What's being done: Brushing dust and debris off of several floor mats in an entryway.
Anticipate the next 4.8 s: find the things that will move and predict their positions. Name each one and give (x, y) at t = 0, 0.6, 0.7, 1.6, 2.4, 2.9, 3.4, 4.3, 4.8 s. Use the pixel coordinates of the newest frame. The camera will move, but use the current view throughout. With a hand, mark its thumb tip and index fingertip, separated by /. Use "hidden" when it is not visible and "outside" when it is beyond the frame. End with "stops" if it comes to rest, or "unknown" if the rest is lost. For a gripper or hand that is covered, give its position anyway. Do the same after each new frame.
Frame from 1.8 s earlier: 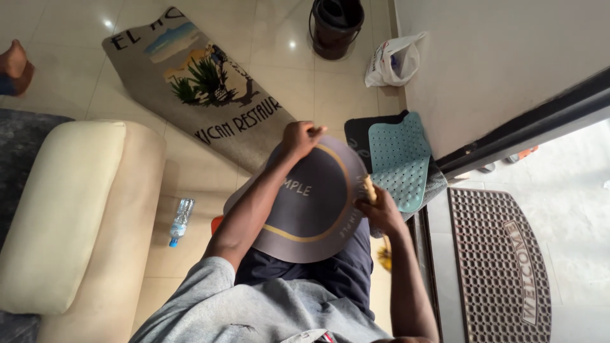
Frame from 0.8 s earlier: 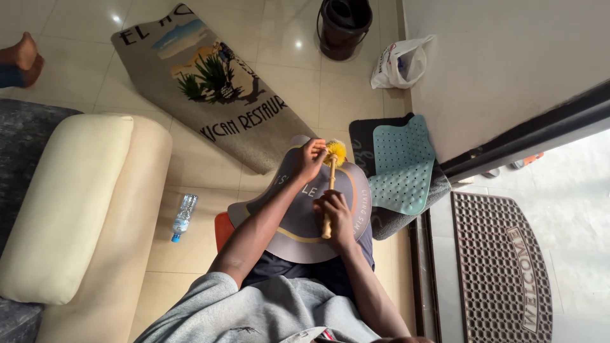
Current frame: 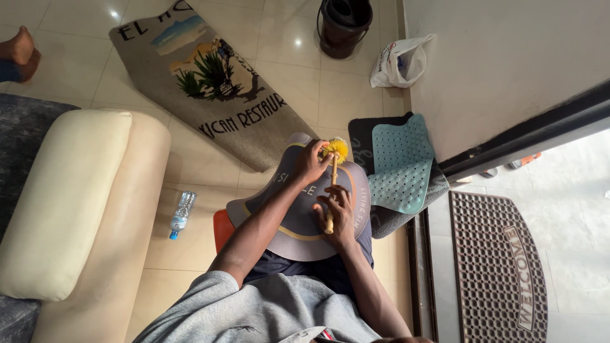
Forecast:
yellow-bristled brush with wooden handle: (334, 179) (334, 179) (334, 179) (334, 178) (336, 177) (337, 175) (354, 176) (327, 196) (369, 185)
right hand: (314, 207)/(318, 199) (316, 204)/(320, 197) (316, 204)/(319, 197) (316, 204)/(320, 197) (324, 202)/(326, 195) (331, 202)/(329, 193) (338, 194)/(338, 193) (303, 227)/(312, 217) (332, 198)/(348, 210)

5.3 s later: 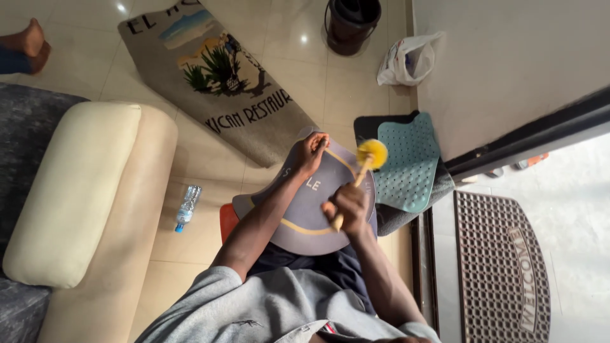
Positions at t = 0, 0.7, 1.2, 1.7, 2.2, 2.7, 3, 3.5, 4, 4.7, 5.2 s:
yellow-bristled brush with wooden handle: (359, 179) (347, 183) (366, 183) (358, 189) (369, 186) (343, 191) (340, 186) (359, 171) (348, 173) stops
right hand: (321, 203)/(333, 210) (324, 202)/(336, 213) (328, 201)/(345, 213) (320, 209)/(337, 218) (336, 204)/(347, 215) (312, 212)/(325, 220) (315, 205)/(329, 216) (329, 179)/(341, 195) (318, 190)/(330, 199) (317, 189)/(325, 195) (316, 189)/(324, 193)

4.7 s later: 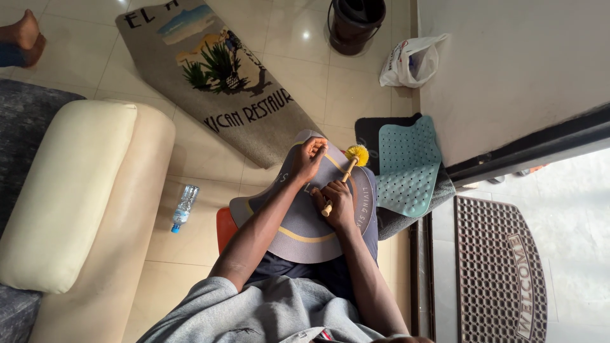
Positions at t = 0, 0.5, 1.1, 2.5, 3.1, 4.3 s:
yellow-bristled brush with wooden handle: (346, 176) (346, 176) (346, 176) (343, 179) (346, 176) (379, 191)
right hand: (314, 193)/(322, 199) (314, 192)/(321, 197) (314, 192)/(320, 196) (312, 199)/(323, 209) (313, 195)/(320, 200) (342, 179)/(350, 189)

